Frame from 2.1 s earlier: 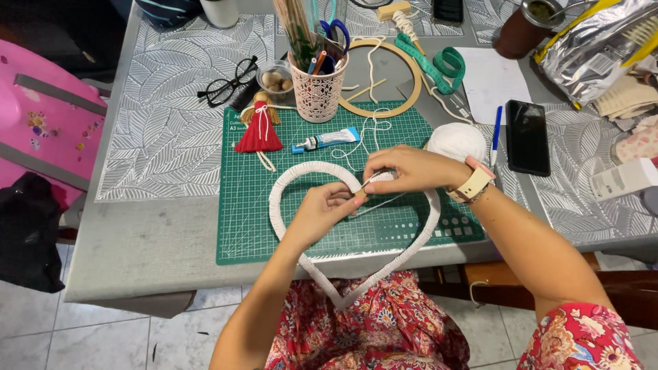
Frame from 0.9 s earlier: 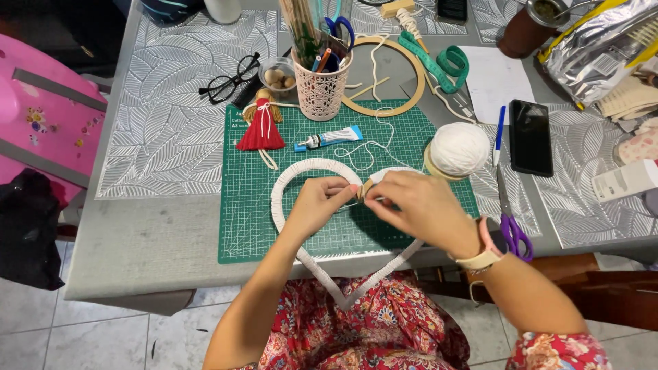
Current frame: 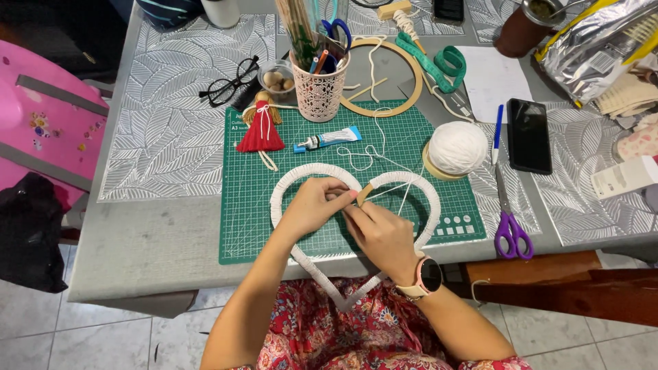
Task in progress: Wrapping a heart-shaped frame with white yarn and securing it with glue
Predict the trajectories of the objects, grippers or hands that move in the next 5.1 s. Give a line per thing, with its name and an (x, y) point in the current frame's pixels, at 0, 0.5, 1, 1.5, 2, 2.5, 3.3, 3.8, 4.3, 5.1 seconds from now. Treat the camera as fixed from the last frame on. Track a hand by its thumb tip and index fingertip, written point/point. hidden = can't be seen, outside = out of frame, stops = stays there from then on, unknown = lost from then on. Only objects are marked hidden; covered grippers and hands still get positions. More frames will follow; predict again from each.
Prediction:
yarn-wrapped heart-shaped frame: (355, 226) (354, 223) (354, 223) (355, 218) (354, 218) (356, 220) (346, 213) (351, 215) (353, 217) (357, 218)
strand of white yarn: (401, 185) (336, 243) (361, 239) (377, 215) (341, 222) (340, 218) (385, 200) (357, 244) (354, 241) (350, 225)
left hand: (355, 195)/(354, 194) (356, 188)/(354, 196) (355, 188)/(354, 194) (350, 182)/(348, 184) (349, 182)/(346, 185) (352, 186)/(348, 183) (340, 178)/(335, 177) (346, 179)/(346, 185) (350, 184)/(349, 184) (352, 183)/(352, 186)
right hand: (347, 214)/(349, 214) (319, 326)/(296, 313) (360, 273)/(353, 261) (393, 200)/(385, 200) (376, 260)/(366, 257) (422, 160)/(410, 148) (463, 200)/(465, 208) (434, 280)/(419, 268) (382, 189)/(371, 185) (349, 198)/(350, 198)

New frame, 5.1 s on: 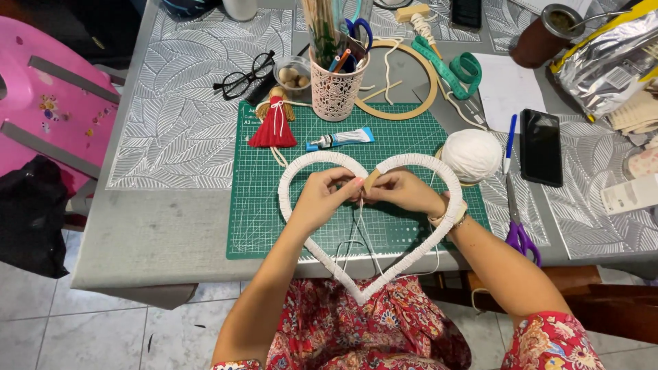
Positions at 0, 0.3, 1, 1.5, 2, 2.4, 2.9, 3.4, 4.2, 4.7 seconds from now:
yarn-wrapped heart-shaped frame: (369, 216) (369, 216) (371, 216) (370, 216) (370, 216) (367, 215) (365, 212) (364, 214) (362, 225) (361, 227)
strand of white yarn: (361, 222) (361, 222) (363, 222) (363, 222) (360, 224) (359, 223) (372, 224) (377, 216) (373, 236) (372, 237)
left hand: (367, 180)/(365, 183) (366, 180)/(366, 184) (366, 182)/(365, 182) (366, 180)/(365, 180) (367, 182)/(367, 179) (360, 182)/(361, 182) (361, 180)/(356, 180) (363, 185)/(359, 186) (362, 187)/(363, 194) (363, 197)/(358, 196)
right hand: (360, 196)/(361, 195) (357, 203)/(363, 194) (362, 203)/(364, 193) (356, 206)/(362, 200) (348, 203)/(361, 200) (362, 178)/(358, 180) (380, 163)/(373, 166) (380, 147)/(382, 152) (359, 207)/(364, 208) (361, 204)/(367, 208)

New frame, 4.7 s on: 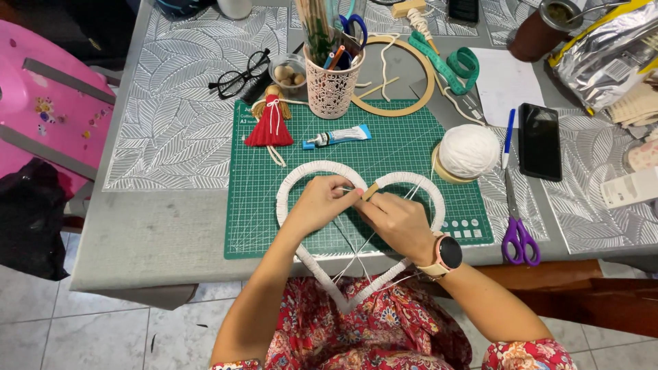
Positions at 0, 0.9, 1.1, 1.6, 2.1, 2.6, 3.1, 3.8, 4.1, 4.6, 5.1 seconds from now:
strand of white yarn: (370, 236) (378, 227) (378, 229) (381, 229) (380, 220) (381, 219) (379, 220) (375, 232) (372, 237) (369, 241) (361, 242)
left hand: (360, 196)/(355, 195) (368, 199)/(362, 195) (374, 197)/(367, 195) (374, 195)/(367, 192) (359, 192)/(353, 188) (362, 190)/(352, 186) (361, 190)/(354, 186) (364, 194)/(359, 190) (358, 193)/(356, 193) (362, 199)/(356, 196) (364, 199)/(358, 192)
right hand: (358, 203)/(364, 207) (414, 127)/(395, 129) (372, 184)/(353, 188) (360, 195)/(360, 199) (372, 165)/(373, 171) (384, 169)/(389, 171) (382, 181)/(390, 179) (373, 201)/(376, 202) (370, 202)/(372, 207) (371, 212)/(370, 210) (362, 223)/(356, 210)

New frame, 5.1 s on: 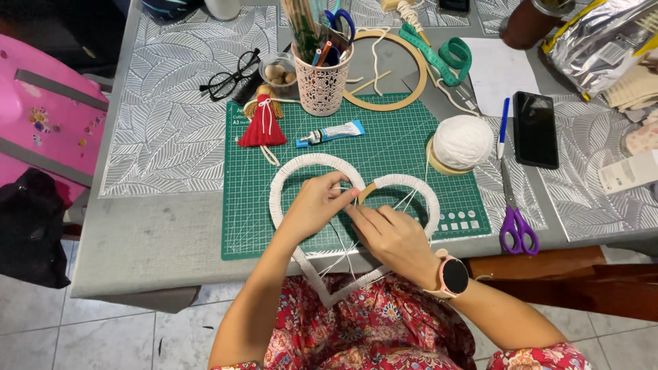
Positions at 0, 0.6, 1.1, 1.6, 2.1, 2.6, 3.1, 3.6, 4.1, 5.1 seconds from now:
strand of white yarn: (357, 242) (356, 243) (372, 225) (375, 230) (377, 228) (379, 220) (379, 218) (367, 229) (383, 215) (385, 183)
left hand: (358, 198)/(352, 191) (353, 202)/(350, 191) (353, 203)/(351, 195) (354, 206)/(353, 197) (356, 204)/(355, 195) (353, 199)/(351, 191) (351, 194)/(348, 187) (353, 192)/(350, 184) (352, 187)/(347, 183) (353, 179)/(345, 178)
right hand: (357, 223)/(351, 209) (355, 225)/(349, 207) (403, 190)/(402, 177) (373, 191)/(357, 202) (366, 177)/(360, 192) (372, 156)/(375, 167) (371, 190)/(374, 184) (357, 199)/(366, 189) (386, 152)/(383, 140) (416, 128)/(417, 129)

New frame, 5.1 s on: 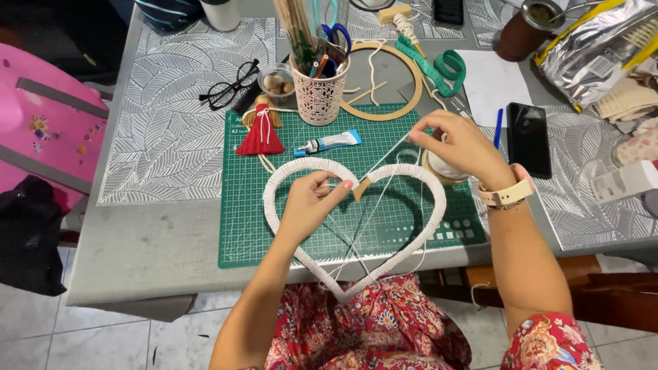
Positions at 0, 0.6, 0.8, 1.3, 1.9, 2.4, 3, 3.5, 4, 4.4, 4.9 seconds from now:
yarn-wrapped heart-shaped frame: (354, 220) (353, 216) (353, 215) (354, 219) (343, 214) (343, 215) (344, 215) (346, 215) (347, 211) (320, 227) (320, 227)
strand of white yarn: (381, 190) (366, 219) (354, 212) (387, 153) (424, 188) (377, 234) (381, 159) (382, 229) (375, 233) (359, 242) (361, 155)
left hand: (350, 186)/(342, 185) (351, 184)/(344, 182) (349, 182)/(342, 180) (349, 186)/(344, 184) (334, 177)/(300, 191) (339, 181)/(332, 180) (341, 182)/(335, 181) (344, 181)/(338, 179) (359, 202)/(361, 204) (356, 178)/(362, 168) (245, 168)/(253, 149)
right hand: (412, 137)/(413, 137) (355, 228)/(359, 189) (348, 243)/(343, 231) (417, 121)/(418, 127) (497, 93)/(499, 81) (374, 194)/(372, 192) (401, 143)/(404, 145) (384, 177)/(375, 173) (372, 161)/(373, 154) (361, 196)/(349, 171) (442, 143)/(438, 146)

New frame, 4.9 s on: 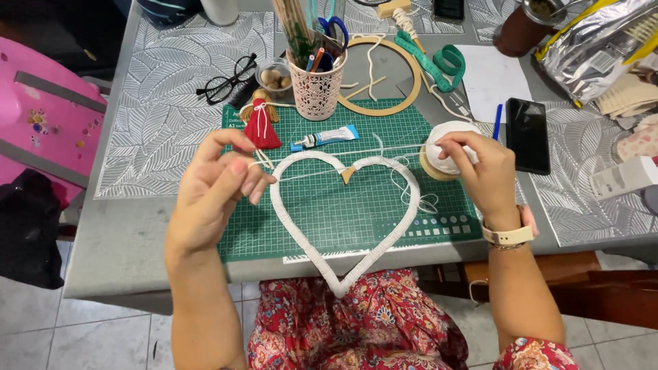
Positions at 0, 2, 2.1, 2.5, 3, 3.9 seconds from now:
strand of white yarn: (360, 152) (294, 165) (306, 172) (351, 204) (401, 180) (353, 228)
left hand: (242, 165)/(251, 146) (88, 142)/(29, 176) (85, 147)/(38, 161) (288, 186)/(262, 198) (279, 154)/(267, 163) (334, 227)/(323, 227)
right hand: (442, 141)/(438, 144) (489, 153)/(475, 155) (533, 158)/(517, 159) (427, 211)/(434, 175) (536, 193)/(522, 199) (371, 239)/(364, 234)

